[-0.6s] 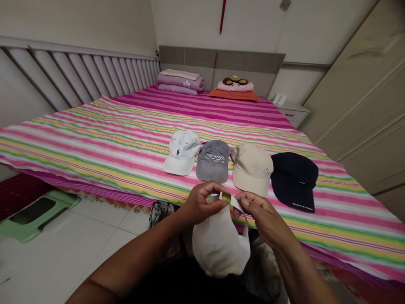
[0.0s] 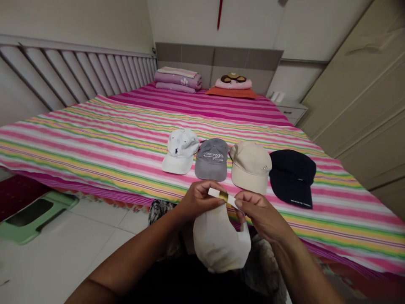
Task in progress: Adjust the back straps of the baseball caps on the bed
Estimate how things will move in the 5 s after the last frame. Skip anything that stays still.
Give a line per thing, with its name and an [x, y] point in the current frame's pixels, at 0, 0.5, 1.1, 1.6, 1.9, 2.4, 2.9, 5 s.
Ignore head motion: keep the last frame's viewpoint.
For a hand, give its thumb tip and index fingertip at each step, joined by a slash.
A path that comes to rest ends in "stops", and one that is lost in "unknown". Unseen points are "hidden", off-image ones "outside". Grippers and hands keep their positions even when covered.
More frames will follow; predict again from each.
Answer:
white CK cap: [221, 240] [226, 243] [227, 243] [227, 243] [230, 244] [228, 242] [230, 239] hidden
left hand: [225, 202]/[224, 194] [227, 210]/[227, 197] [226, 196]/[226, 203] [226, 201]/[222, 204] stops

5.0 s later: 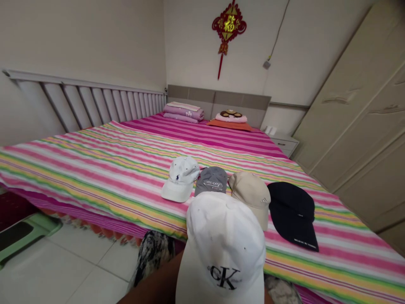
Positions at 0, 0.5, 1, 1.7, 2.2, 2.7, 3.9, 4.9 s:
white CK cap: hidden [205, 244] [291, 227] [362, 214] [348, 226] [348, 226] [348, 226] [335, 221]
gray lettered cap: [212, 182] [212, 182] [212, 182] [212, 182] [212, 182] [213, 187] [209, 189] [209, 190]
dark navy cap: [293, 214] [293, 214] [293, 214] [293, 214] [293, 214] [293, 214] [284, 207] [281, 208]

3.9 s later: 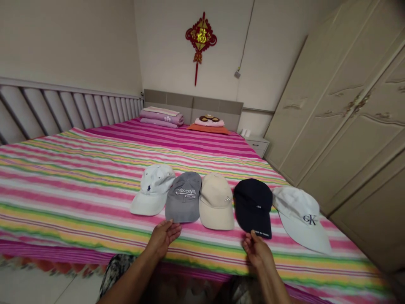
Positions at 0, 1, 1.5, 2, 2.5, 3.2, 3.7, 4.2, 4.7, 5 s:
white CK cap: [301, 216] [292, 214] [287, 216] [287, 216] [287, 216] [287, 216] [287, 216] [287, 216] [283, 210] [281, 207]
dark navy cap: [253, 206] [243, 206] stops
left hand: [174, 221]/[172, 222] [147, 212]/[146, 214] [147, 213]/[147, 216] [145, 216]/[145, 222] [148, 219]/[147, 226] [167, 248]/[167, 251] [159, 242]/[154, 215] [164, 230]/[167, 223] [156, 191]/[141, 178] [147, 185]/[148, 188]
right hand: [248, 228]/[253, 234] [288, 235]/[297, 241] [284, 242]/[293, 244] [253, 243]/[254, 246] [218, 247]/[218, 255] [199, 265]/[202, 278] [231, 257]/[262, 234] [242, 231]/[248, 216] unknown

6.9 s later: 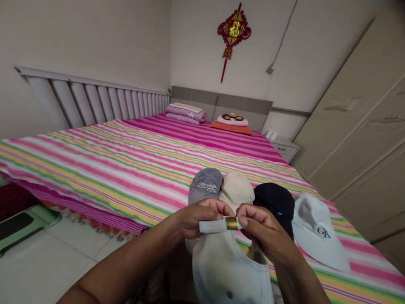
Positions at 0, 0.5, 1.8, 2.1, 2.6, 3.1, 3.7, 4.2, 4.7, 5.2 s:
white polo-logo cap: [230, 269] [221, 271] [200, 262] [191, 258] [167, 191] [160, 171] [161, 180] [156, 182] stops
gray lettered cap: [205, 187] [205, 187] [205, 187] [205, 187] [205, 187] [202, 188] [202, 192] [195, 216] [196, 245] [205, 255]
left hand: [226, 222]/[231, 220] [227, 223]/[225, 226] [210, 220]/[209, 212] [187, 210]/[192, 205] unknown
right hand: [237, 216]/[241, 227] [236, 222]/[240, 233] [215, 211]/[221, 225] [233, 202]/[236, 214] [208, 207]/[207, 214] [211, 205]/[212, 208] [217, 210]/[219, 208] [216, 253]/[215, 239] [226, 218]/[226, 218] [226, 221]/[223, 218]

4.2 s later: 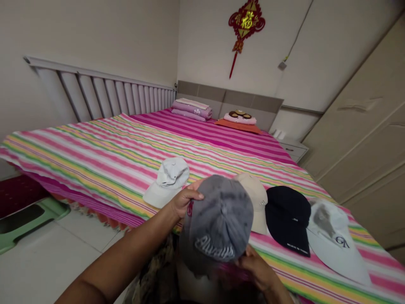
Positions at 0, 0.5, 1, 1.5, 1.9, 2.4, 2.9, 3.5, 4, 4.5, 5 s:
gray lettered cap: [217, 224] [226, 260] [236, 272] [226, 268] [227, 273] [223, 266] [224, 264] [192, 225] [169, 177] [172, 179] [176, 185]
left hand: [204, 200]/[217, 181] [220, 221]/[232, 210] [232, 228]/[235, 224] [229, 218]/[236, 224] [232, 231]/[237, 224] [233, 227]/[234, 224] [232, 225]/[231, 224] [180, 180]/[178, 179] [173, 140]/[169, 141] [169, 203]/[172, 186] [170, 211]/[176, 189]
right hand: [234, 260]/[231, 245] [248, 226]/[247, 225] [249, 229]/[245, 226] [246, 235]/[236, 228] [246, 224]/[240, 231] [244, 226]/[240, 226] [249, 214]/[242, 218] [231, 193]/[230, 200] [206, 170]/[205, 170] [259, 233]/[260, 236] [256, 225]/[260, 223]

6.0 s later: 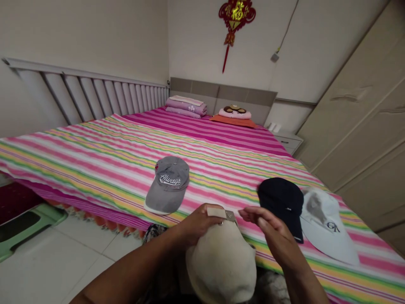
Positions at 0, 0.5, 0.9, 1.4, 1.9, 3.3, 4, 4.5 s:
beige cap: [221, 258] [206, 252] [169, 176] [169, 183] stops
dark navy cap: [282, 206] [282, 206] [282, 206] [282, 206] hidden [235, 254] [212, 230] [167, 171]
left hand: [227, 222]/[223, 220] [205, 200]/[200, 212] [171, 136]/[172, 143] [174, 182]/[174, 168] [209, 219]/[213, 214] [227, 212]/[234, 212] [199, 177]/[197, 185] [160, 128]/[158, 133]
right hand: [258, 218]/[247, 210] [246, 206]/[247, 213] [217, 162]/[216, 162] [272, 224]/[275, 227] unknown

